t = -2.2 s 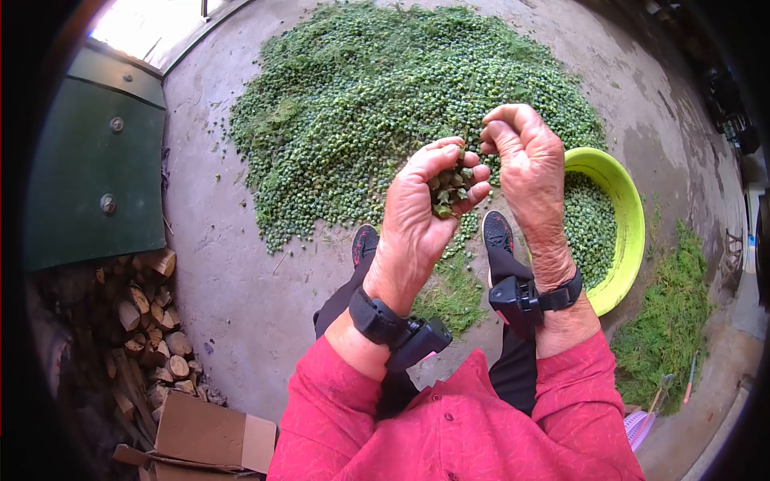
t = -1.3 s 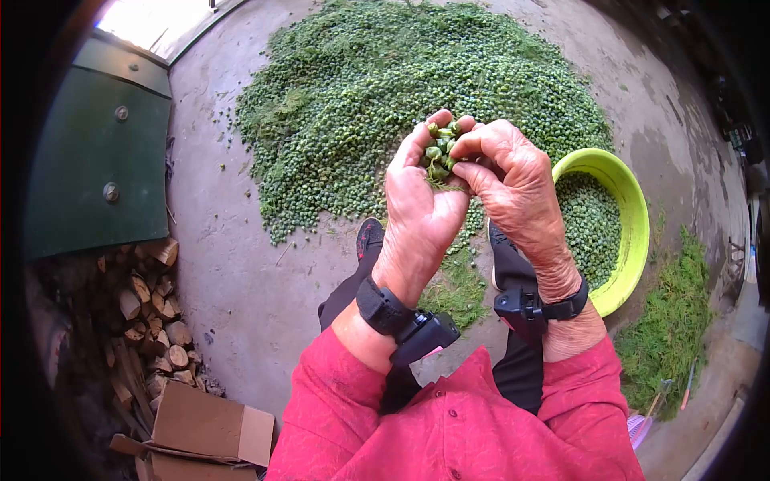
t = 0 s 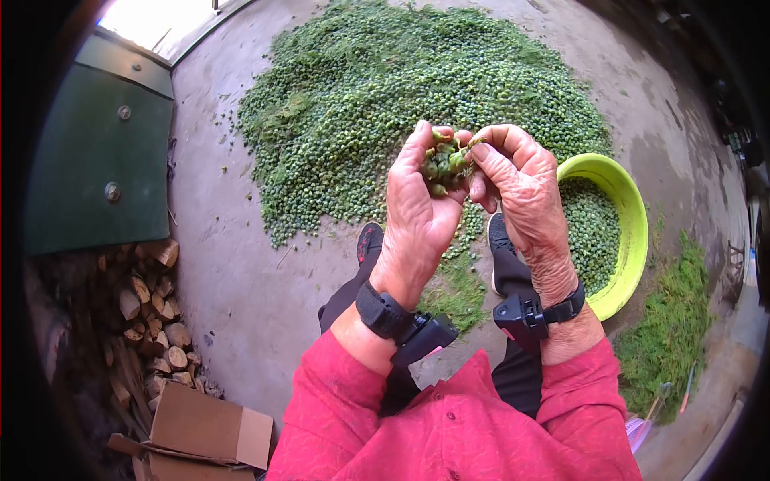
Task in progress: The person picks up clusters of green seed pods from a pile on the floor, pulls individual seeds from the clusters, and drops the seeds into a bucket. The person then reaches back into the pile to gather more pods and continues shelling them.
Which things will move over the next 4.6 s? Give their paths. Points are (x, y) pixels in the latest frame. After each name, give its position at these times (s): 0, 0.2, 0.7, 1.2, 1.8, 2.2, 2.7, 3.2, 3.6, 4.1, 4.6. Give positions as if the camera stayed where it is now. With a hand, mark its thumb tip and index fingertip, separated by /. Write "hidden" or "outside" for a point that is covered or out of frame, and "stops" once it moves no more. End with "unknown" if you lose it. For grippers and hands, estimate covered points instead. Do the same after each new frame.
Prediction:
handful of green seed pods: (445, 165) (454, 173) (466, 184) (418, 160) (452, 165) (481, 179) (506, 188) (493, 178) (489, 184) (487, 184) (483, 198)
left hand: (422, 129)/(443, 130) (443, 138)/(456, 136) (467, 148)/(476, 147) (402, 127)/(418, 120) (414, 121)/(461, 126) (401, 134)/(463, 114) (536, 208)/(530, 122) (448, 124)/(451, 119) (467, 144)/(469, 144) (470, 149)/(472, 151) (463, 162)/(466, 167)
right hand: (478, 144)/(472, 142) (495, 133)/(489, 132) (490, 137)/(485, 138) (478, 252)/(468, 243) (523, 150)/(491, 137) (523, 149)/(487, 140) (524, 142)/(485, 134) (530, 140)/(487, 135) (519, 140)/(476, 143) (508, 139)/(469, 143) (496, 152)/(474, 162)

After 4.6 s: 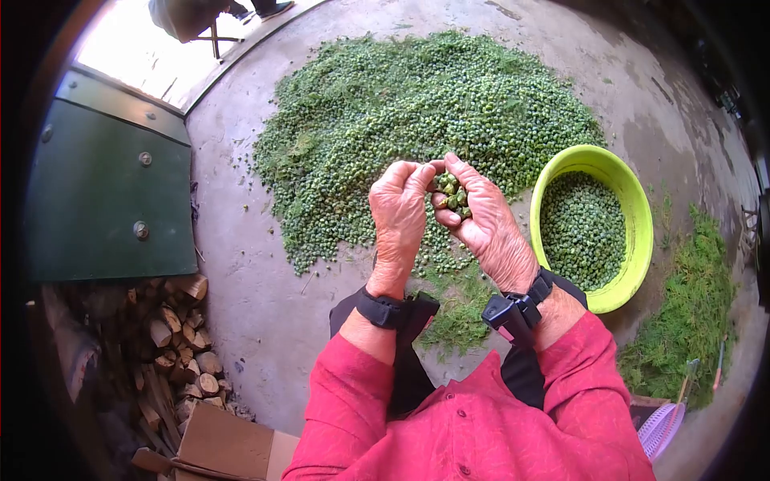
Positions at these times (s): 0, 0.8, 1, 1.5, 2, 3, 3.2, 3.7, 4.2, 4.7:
handful of green seed pods: (451, 195) (453, 318) (451, 336) (443, 350) (439, 381) (465, 331) (461, 330) (463, 328) (604, 248) hidden
left hand: (428, 168)/(433, 172) (424, 344)/(426, 329) (437, 361)/(436, 345) (403, 366)/(407, 359) (404, 356)/(409, 356) (442, 368)/(446, 356) (459, 359)/(454, 343) (450, 360)/(448, 348) (398, 315)/(399, 308) (347, 241)/(341, 256)
right hand: (454, 155)/(438, 166) (483, 268)/(430, 289) (477, 290)/(427, 312) (456, 312)/(424, 327) (424, 360)/(414, 356) (480, 296)/(457, 305) (475, 293)/(446, 308) (480, 290)/(450, 304) (624, 229)/(608, 227) (645, 231)/(659, 219)

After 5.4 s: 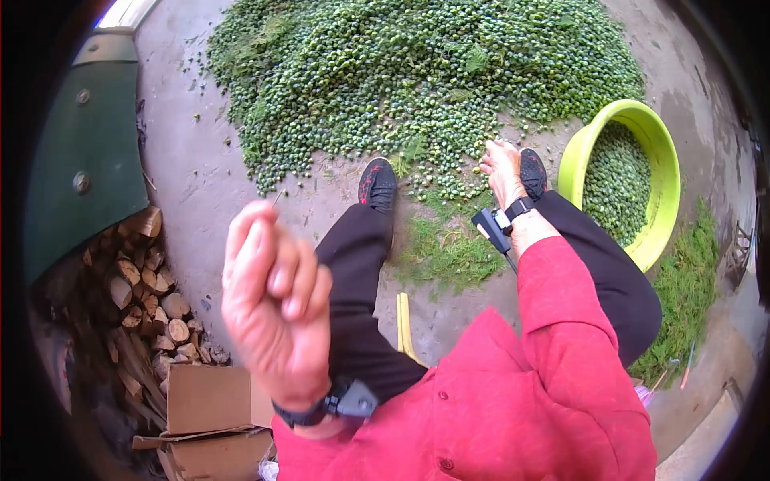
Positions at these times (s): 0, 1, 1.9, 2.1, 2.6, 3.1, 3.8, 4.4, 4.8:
handful of green seed pods with sprigs: hidden hidden (548, 59) (548, 41) (567, 88) (540, 101) (517, 108) (479, 97) (488, 102)
left hand: (249, 227)/(262, 203) (295, 170)/(298, 181) (408, 49)/(417, 48) (422, 32)/(432, 32) (311, 28)/(431, 14) (420, 49)/(484, 41) (425, 46)/(490, 12) (396, 42)/(472, 13) (403, 43)/(480, 12)
right hand: (488, 139)/(491, 140) (505, 61)/(531, 65) (577, 36)/(553, 31) (581, 13)/(553, 4) (601, 53)/(572, 40) (598, 46)/(556, 30) (618, 53)/(578, 12) (660, 53)/outside (658, 48)/outside

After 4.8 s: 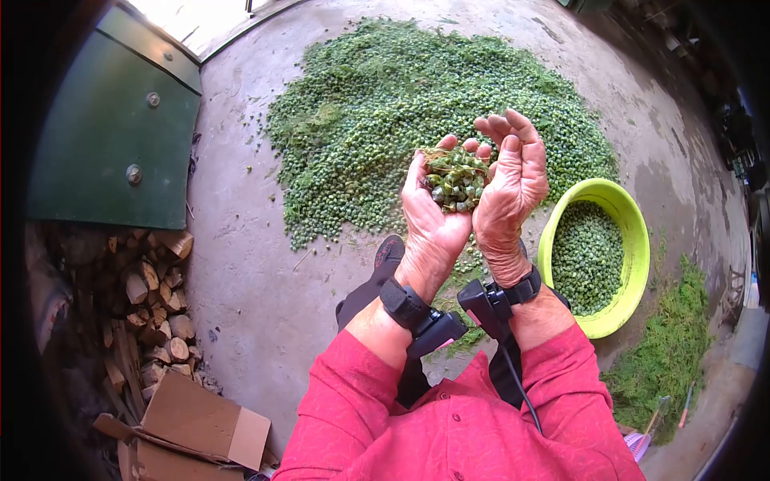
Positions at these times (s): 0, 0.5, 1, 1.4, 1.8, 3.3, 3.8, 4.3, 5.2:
handful of green seed pods with sprigs: (455, 178) (438, 273) (405, 408) (414, 392) (403, 419) (432, 420) (441, 394) (443, 393) (444, 376)
left hand: (421, 151)/(453, 137) (408, 220)/(435, 210) (395, 403)/(422, 367) (404, 367)/(437, 351) (428, 407)/(449, 381) (434, 401)/(451, 394) (432, 363)/(460, 365) (436, 364)/(459, 364) (436, 348)/(447, 349)
right hand: (513, 137)/(505, 114) (435, 228)/(428, 204) (413, 365)/(396, 355) (418, 408)/(394, 407) (412, 428)/(382, 430) (428, 394)/(421, 376) (473, 351)/(456, 352) (479, 353)/(471, 346) (456, 365)/(462, 361)

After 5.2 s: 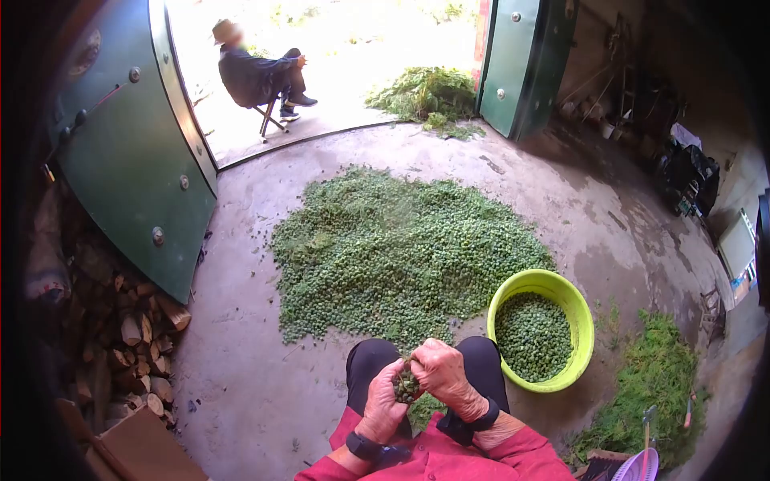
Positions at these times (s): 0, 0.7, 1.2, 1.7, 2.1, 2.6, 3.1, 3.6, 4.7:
handful of green seed pods with sprigs: (407, 385) (408, 383) (406, 385) (395, 382) (382, 381) (385, 378) (382, 374) (388, 377) (389, 374)
left hand: (399, 362)/(407, 362) (397, 362)/(405, 361) (396, 364)/(404, 361) (384, 361)/(391, 359) (377, 364)/(383, 356) (374, 357)/(383, 356) (369, 353)/(380, 355) (378, 355)/(387, 355) (374, 354)/(388, 352)
right hand: (412, 362)/(416, 361) (412, 360)/(411, 356) (407, 360)/(407, 358) (404, 354)/(407, 349) (419, 380)/(419, 374) (418, 393)/(418, 388) (390, 391)/(389, 375) (387, 394)/(383, 380) (398, 393)/(393, 389)

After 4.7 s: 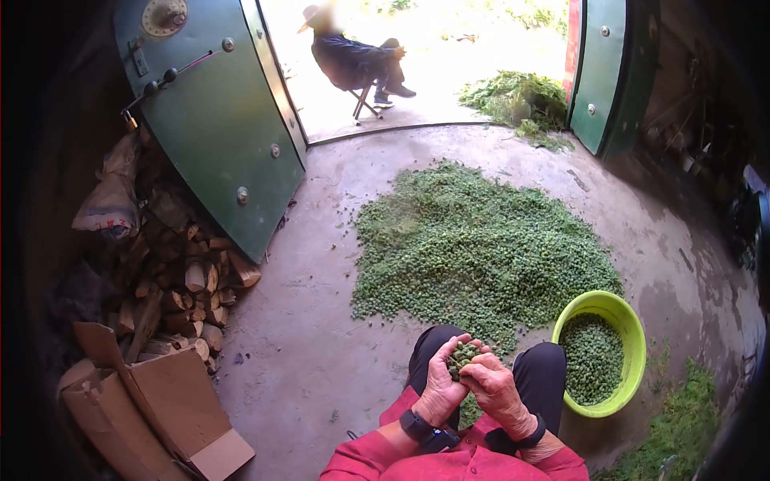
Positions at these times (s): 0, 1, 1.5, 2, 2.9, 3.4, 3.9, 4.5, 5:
handful of green seed pods with sprigs: (462, 360) (474, 356) (476, 365) (479, 369) (482, 376) (467, 364) (468, 365) (469, 372) (467, 371)
left hand: (454, 338)/(466, 338) (459, 334)/(473, 328) (461, 342)/(476, 337) (467, 347)/(481, 343) (473, 351)/(489, 349) (456, 339)/(468, 338) (457, 343)/(470, 341) (460, 350)/(470, 349) (458, 350)/(468, 349)
right hand: (468, 378)/(465, 373) (505, 349)/(508, 337) (501, 352)/(501, 348) (502, 348)/(504, 345) (493, 350)/(493, 347) (511, 368)/(510, 362) (492, 371)/(492, 362) (494, 360)/(493, 356) (494, 359)/(491, 356)

